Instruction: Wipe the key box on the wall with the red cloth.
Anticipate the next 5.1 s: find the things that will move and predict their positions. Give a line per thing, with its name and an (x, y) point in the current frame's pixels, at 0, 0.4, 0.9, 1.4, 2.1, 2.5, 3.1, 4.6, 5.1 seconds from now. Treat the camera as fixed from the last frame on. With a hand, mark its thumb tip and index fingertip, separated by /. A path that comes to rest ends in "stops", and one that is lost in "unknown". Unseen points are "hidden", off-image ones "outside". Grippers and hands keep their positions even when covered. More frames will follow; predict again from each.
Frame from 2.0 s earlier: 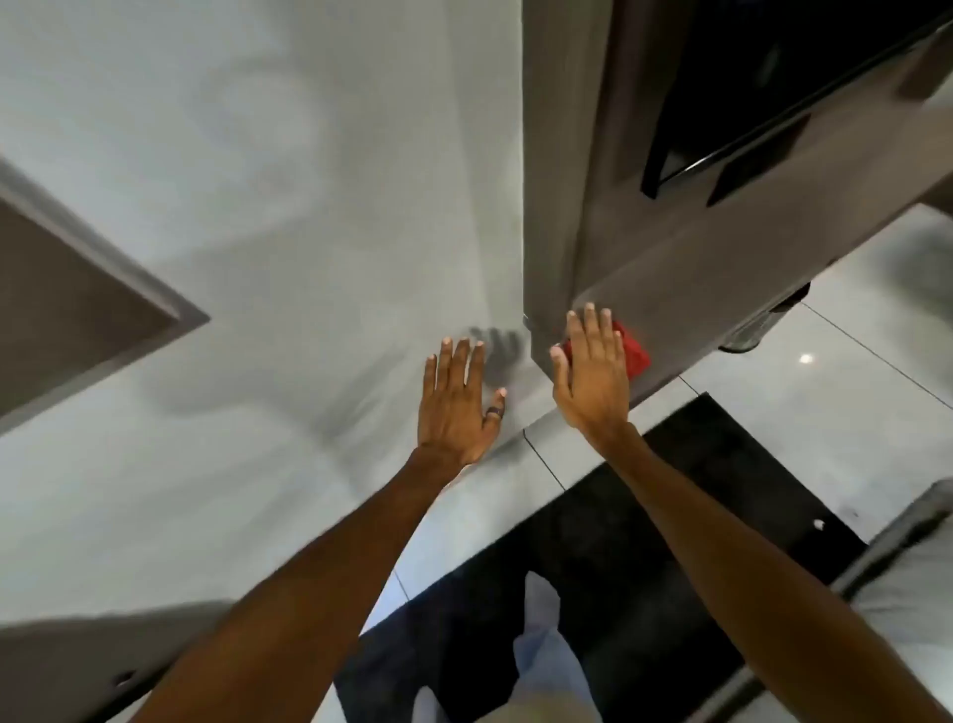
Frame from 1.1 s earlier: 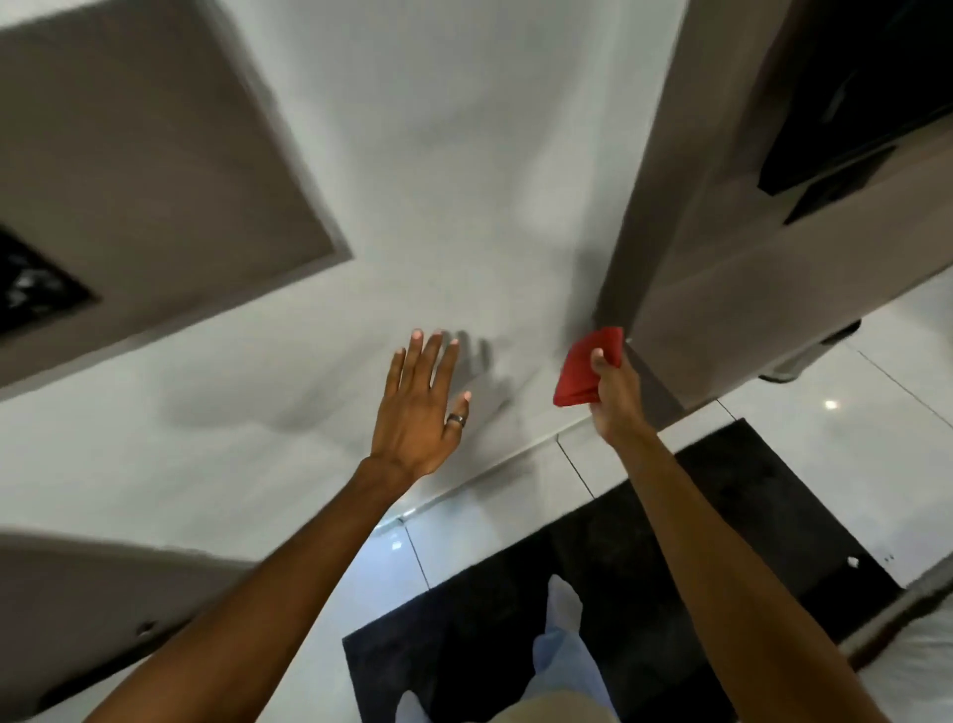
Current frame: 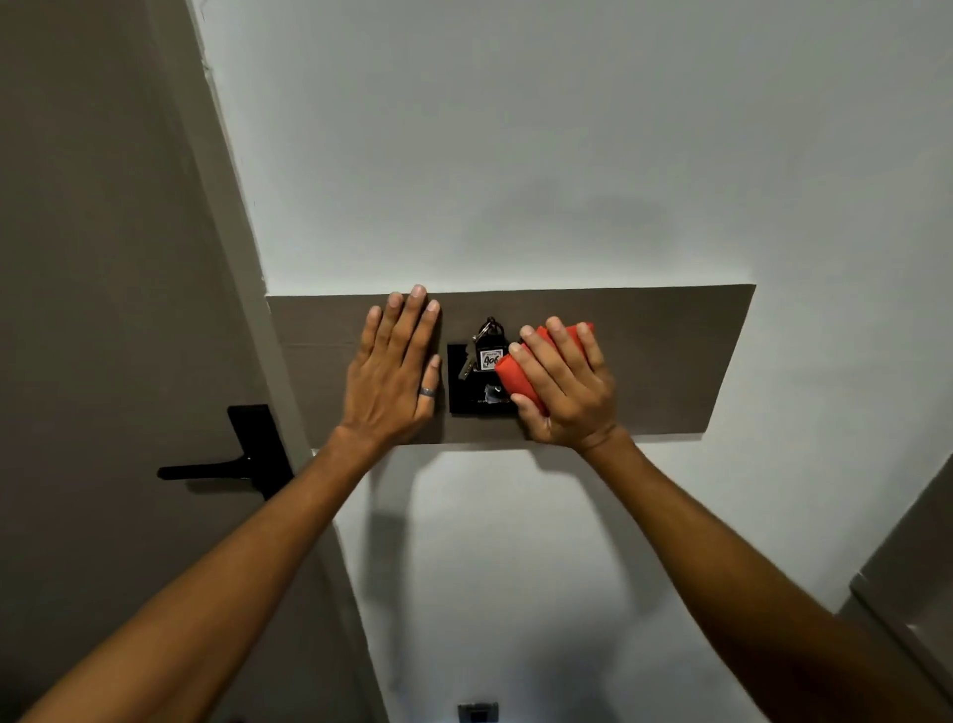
red cloth: (539, 367) (550, 352) (556, 355) (563, 348) (544, 362) (546, 361) (549, 372) (551, 354) (519, 384)
right hand: (521, 374)/(524, 326) (530, 348)/(545, 309) (532, 361)/(539, 316) (544, 350)/(545, 308) (521, 364)/(519, 328) (521, 366)/(522, 334) (521, 381)/(530, 346) (530, 367)/(529, 329) (484, 391)/(497, 356)

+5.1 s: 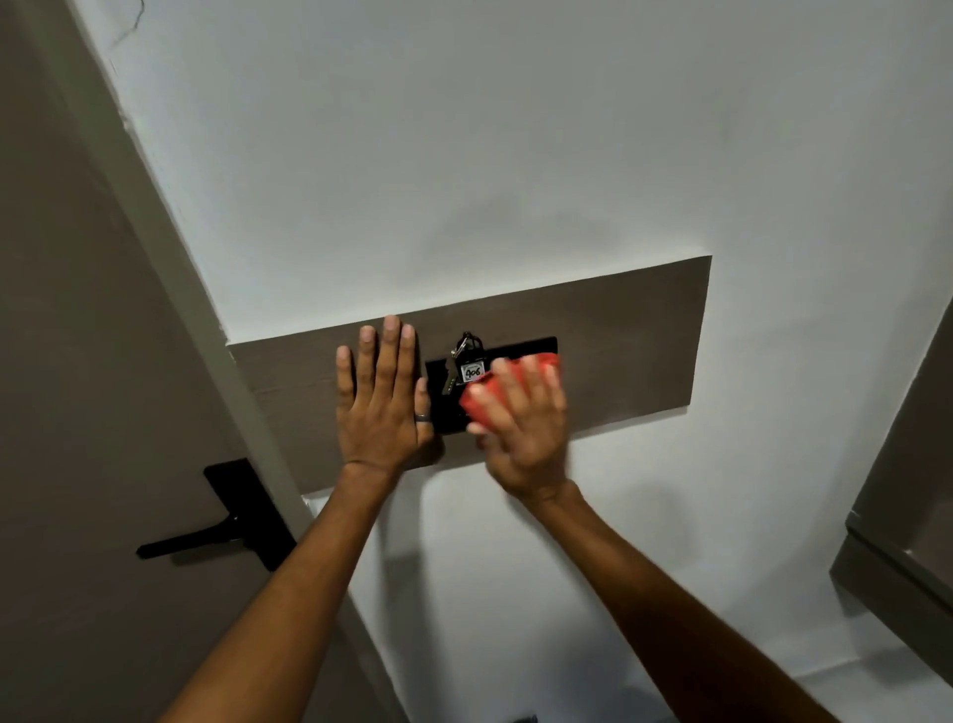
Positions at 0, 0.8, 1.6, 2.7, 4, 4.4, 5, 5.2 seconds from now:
red cloth: (505, 391) (480, 397) (495, 389) (555, 373) (491, 384) (526, 367) (533, 406) (535, 413)
right hand: (472, 403)/(478, 366) (453, 415)/(454, 376) (465, 406)/(466, 369) (533, 366)/(532, 339) (462, 403)/(464, 361) (501, 367)/(505, 334) (499, 420)/(511, 380) (504, 427)/(507, 391)

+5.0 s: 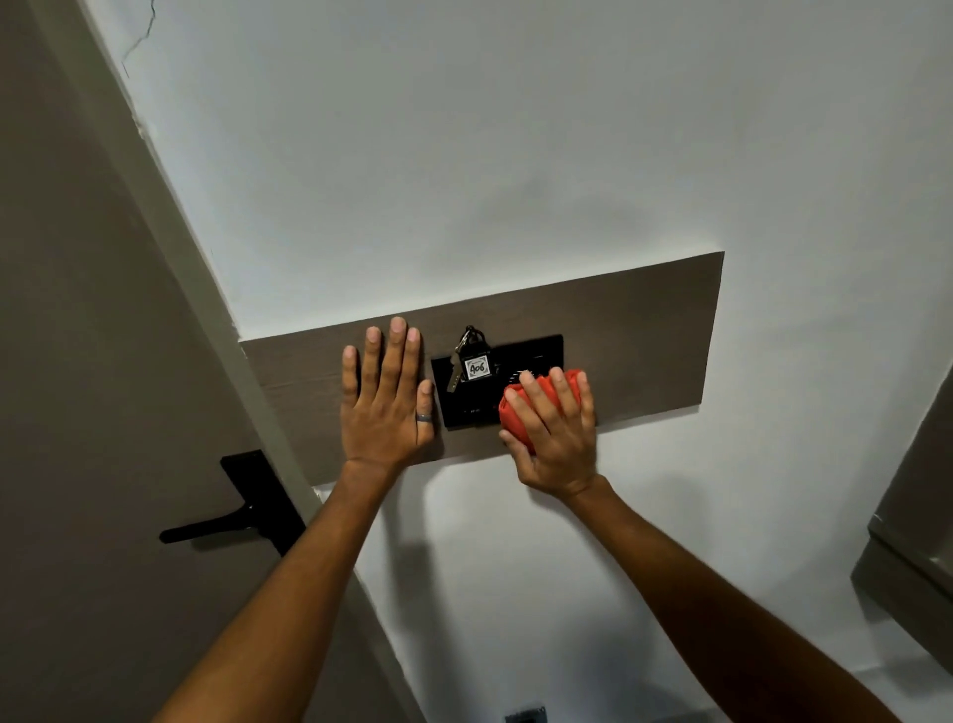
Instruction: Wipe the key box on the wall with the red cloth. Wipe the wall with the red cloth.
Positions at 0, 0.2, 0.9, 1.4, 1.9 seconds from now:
red cloth: (539, 404) (542, 411) (540, 344) (606, 389) (938, 588)
left hand: (420, 378)/(403, 326) (421, 378)/(404, 328) (422, 380)/(406, 330) (466, 419)/(435, 368) (797, 549)/(778, 500)
right hand: (505, 418)/(517, 378) (511, 425)/(514, 389) (514, 355)/(510, 315) (607, 393)/(609, 356) outside/(935, 558)

